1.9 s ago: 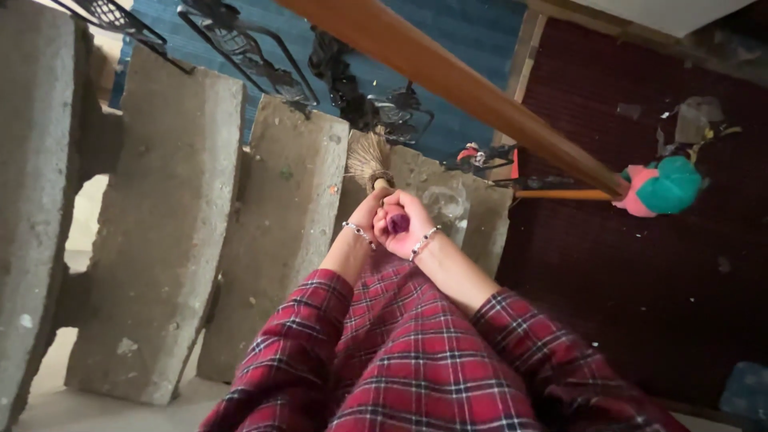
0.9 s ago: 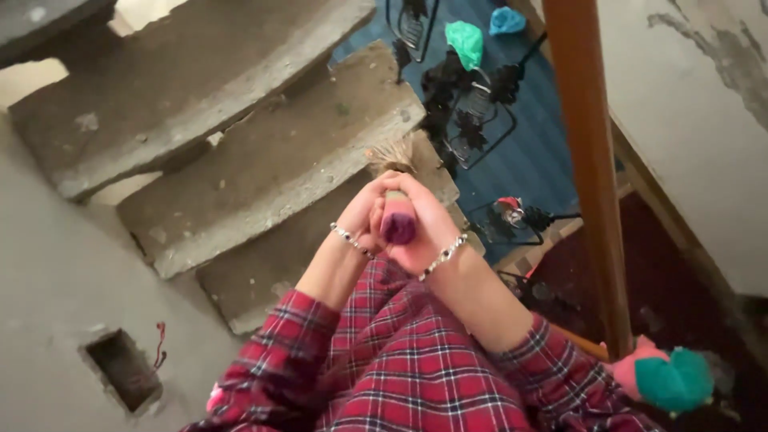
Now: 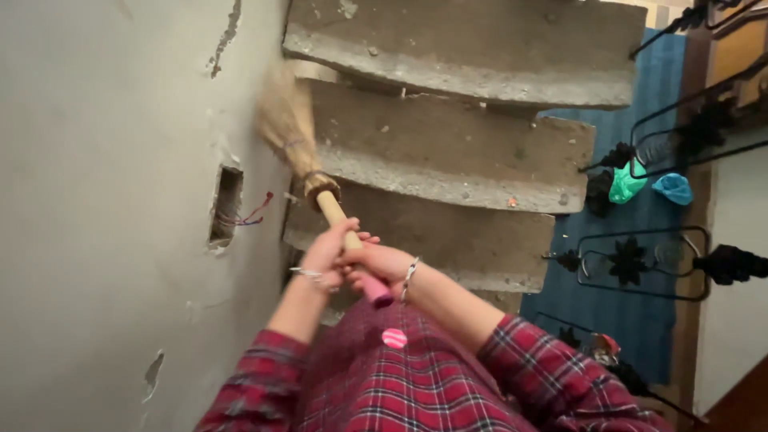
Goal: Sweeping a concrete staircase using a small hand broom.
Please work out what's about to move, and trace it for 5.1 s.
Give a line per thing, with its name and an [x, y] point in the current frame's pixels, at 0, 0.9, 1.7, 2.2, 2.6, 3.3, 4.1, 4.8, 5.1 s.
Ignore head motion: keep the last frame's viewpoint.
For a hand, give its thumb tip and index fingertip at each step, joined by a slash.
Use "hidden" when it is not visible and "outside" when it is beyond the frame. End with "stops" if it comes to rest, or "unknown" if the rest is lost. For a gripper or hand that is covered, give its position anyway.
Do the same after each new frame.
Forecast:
straw hand broom with pink-tipped handle: [320, 188] [343, 196] [435, 206] [395, 213] [558, 237] [553, 218] [569, 282] [478, 257] [380, 148]
left hand: [352, 219]/[364, 236] [348, 252]/[346, 255] [442, 252]/[438, 258] [421, 262]/[419, 272] [533, 286]/[527, 286] [550, 273]/[545, 273] [558, 342]/[549, 343] [448, 292]/[430, 291] [376, 229]/[372, 212]
right hand: [340, 254]/[345, 255] [310, 270]/[314, 270] [410, 258]/[409, 263] [397, 282]/[397, 280] [513, 285]/[514, 289] [539, 280]/[535, 282] [536, 336]/[532, 339] [409, 273]/[405, 279] [328, 249]/[348, 232]

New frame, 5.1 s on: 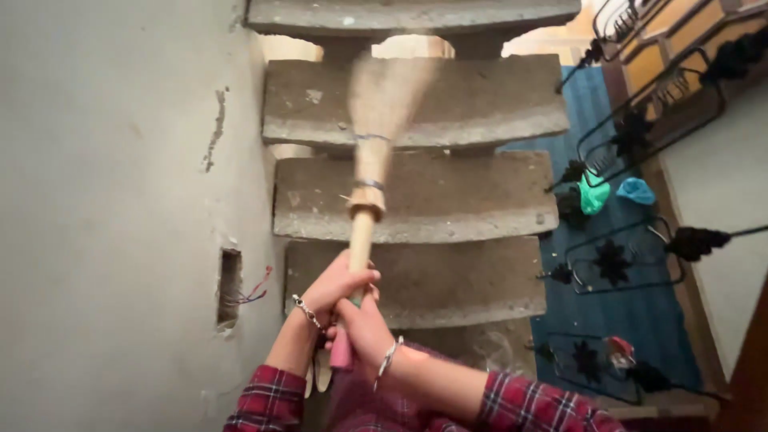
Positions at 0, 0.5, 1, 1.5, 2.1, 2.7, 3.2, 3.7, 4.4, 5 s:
straw hand broom with pink-tipped handle: [366, 204] [330, 195] [323, 176] [341, 172] [377, 148] [333, 159] [465, 160] [520, 162] [517, 190] [524, 198]
left hand: [376, 275]/[369, 262] [344, 257]/[340, 247] [333, 237]/[334, 233] [335, 235]/[336, 226] [360, 217]/[365, 204] [351, 213]/[345, 205] [459, 215]/[453, 211] [530, 217]/[518, 210] [515, 245]/[509, 228] [522, 254]/[515, 248]
right hand: [336, 302]/[351, 283] [310, 270]/[320, 260] [303, 250]/[305, 254] [295, 249]/[302, 251] [312, 221]/[320, 220] [330, 232]/[337, 231] [432, 213]/[430, 219] [507, 222]/[508, 226] [469, 256]/[475, 260] [490, 255]/[490, 261]

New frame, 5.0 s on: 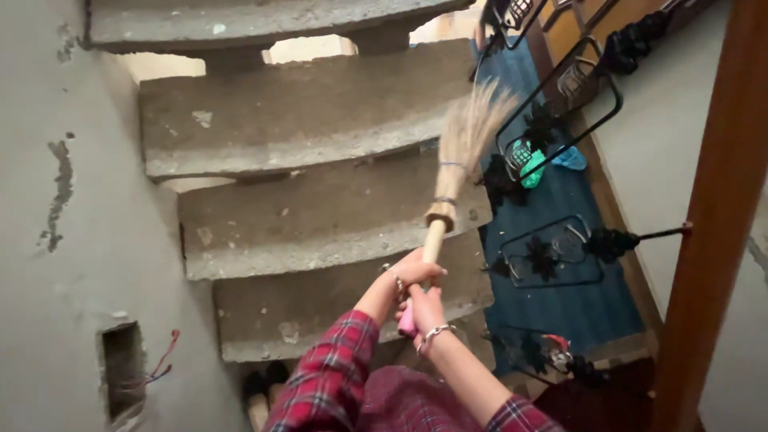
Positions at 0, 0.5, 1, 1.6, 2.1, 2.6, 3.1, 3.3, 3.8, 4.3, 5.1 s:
straw hand broom with pink-tipped handle: [440, 215] [377, 231] [348, 249] [304, 297] [161, 342] [408, 315] [231, 333] [377, 282] [447, 270] [451, 295] [163, 226]
left hand: [446, 275]/[440, 268] [363, 260]/[370, 290] [331, 275]/[328, 297] [290, 332]/[296, 341] [220, 370]/[225, 379] [382, 368]/[374, 374] [287, 348]/[288, 356] [417, 323]/[409, 326] [456, 306]/[450, 312] [443, 342]/[435, 346] [226, 240]/[221, 250]
right hand: [412, 284]/[414, 289] [346, 278]/[350, 280] [318, 283]/[320, 291] [281, 329]/[271, 342] [199, 403]/[205, 410] [350, 356]/[352, 362] [274, 386]/[279, 393] [404, 353]/[398, 365] [451, 336]/[446, 342] [410, 350]/[409, 358] [202, 276]/[208, 283]

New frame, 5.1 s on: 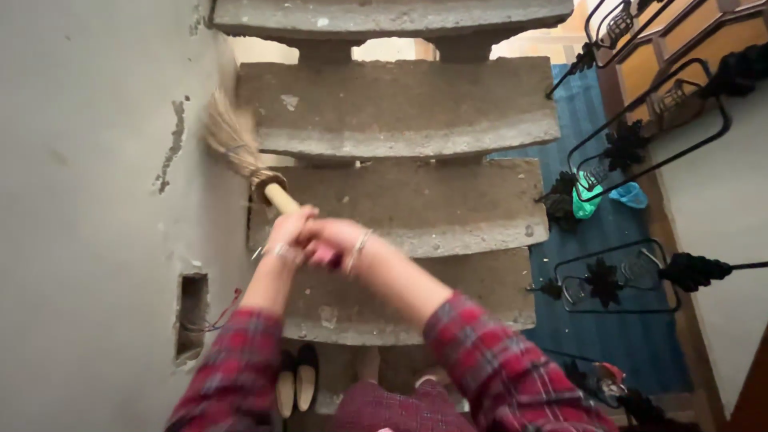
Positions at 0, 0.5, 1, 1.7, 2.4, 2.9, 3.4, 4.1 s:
straw hand broom with pink-tipped handle: [269, 186] [398, 180] [548, 186] [473, 228] [368, 335] [309, 364] [453, 366] [434, 385]
left hand: [314, 209]/[308, 218] [398, 256]/[395, 250] [530, 243]/[523, 243] [475, 291]/[469, 292] [351, 386]/[338, 404] [350, 397]/[350, 413] [455, 407]/[455, 416] outside
right hand: [298, 235]/[301, 242] [364, 273]/[367, 271] [514, 235]/[508, 244] [456, 303]/[457, 307] [292, 406]/[289, 411] outside [413, 417]/[413, 422] outside

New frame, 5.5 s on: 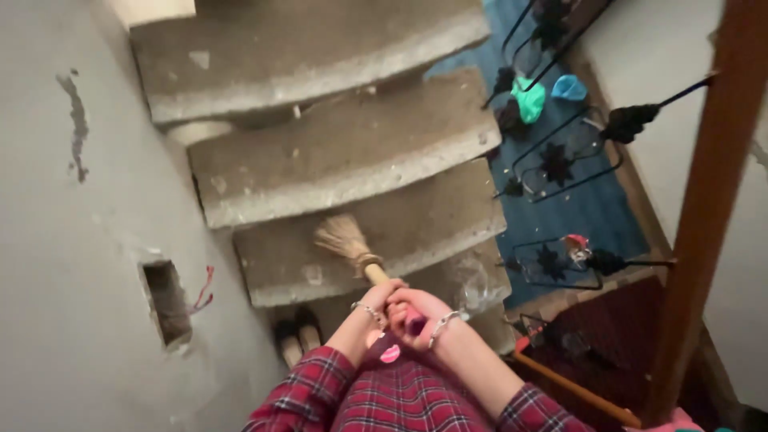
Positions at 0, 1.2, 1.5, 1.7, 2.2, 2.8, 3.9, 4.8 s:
straw hand broom with pink-tipped handle: [368, 264] [357, 219] [369, 215] [376, 216] [373, 220] [375, 227] [387, 226] [385, 231]
left hand: [405, 282]/[397, 292] [275, 198]/[294, 170] [308, 196]/[332, 168] [314, 199]/[336, 170] [317, 206]/[338, 178] [318, 214]/[341, 187] [321, 228]/[343, 205] [320, 234]/[342, 211]
right hand: [389, 296]/[399, 299] [355, 183]/[350, 184] [353, 197]/[346, 194] [356, 207]/[347, 202] [356, 211]/[365, 208] [355, 215]/[347, 212] [366, 212]/[384, 209] [368, 216]/[381, 217]

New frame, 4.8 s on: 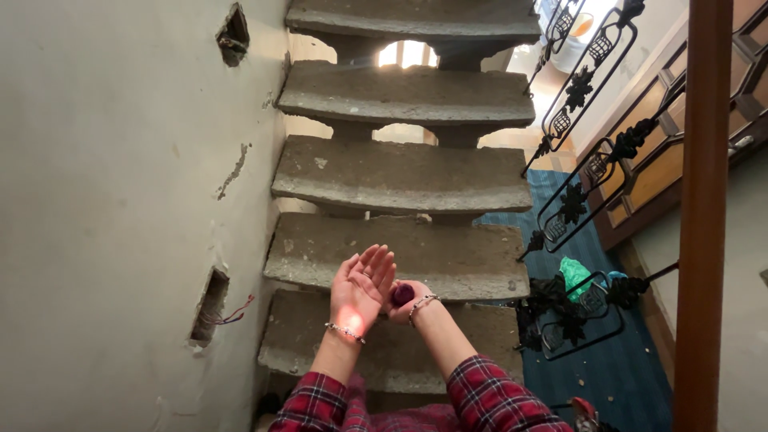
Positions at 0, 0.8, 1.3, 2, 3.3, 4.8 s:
straw hand broom with pink-tipped handle: [400, 296] [386, 310] [286, 359] [373, 354] [518, 395] [438, 431]
left hand: [355, 257]/[375, 248] [382, 314]/[405, 331] [332, 403]/[332, 413] [394, 423]/[388, 430] outside outside
right hand: [391, 281]/[400, 283] [394, 301]/[398, 305] [310, 412]/[319, 416] [367, 417]/[372, 418] [461, 423]/[463, 430] outside

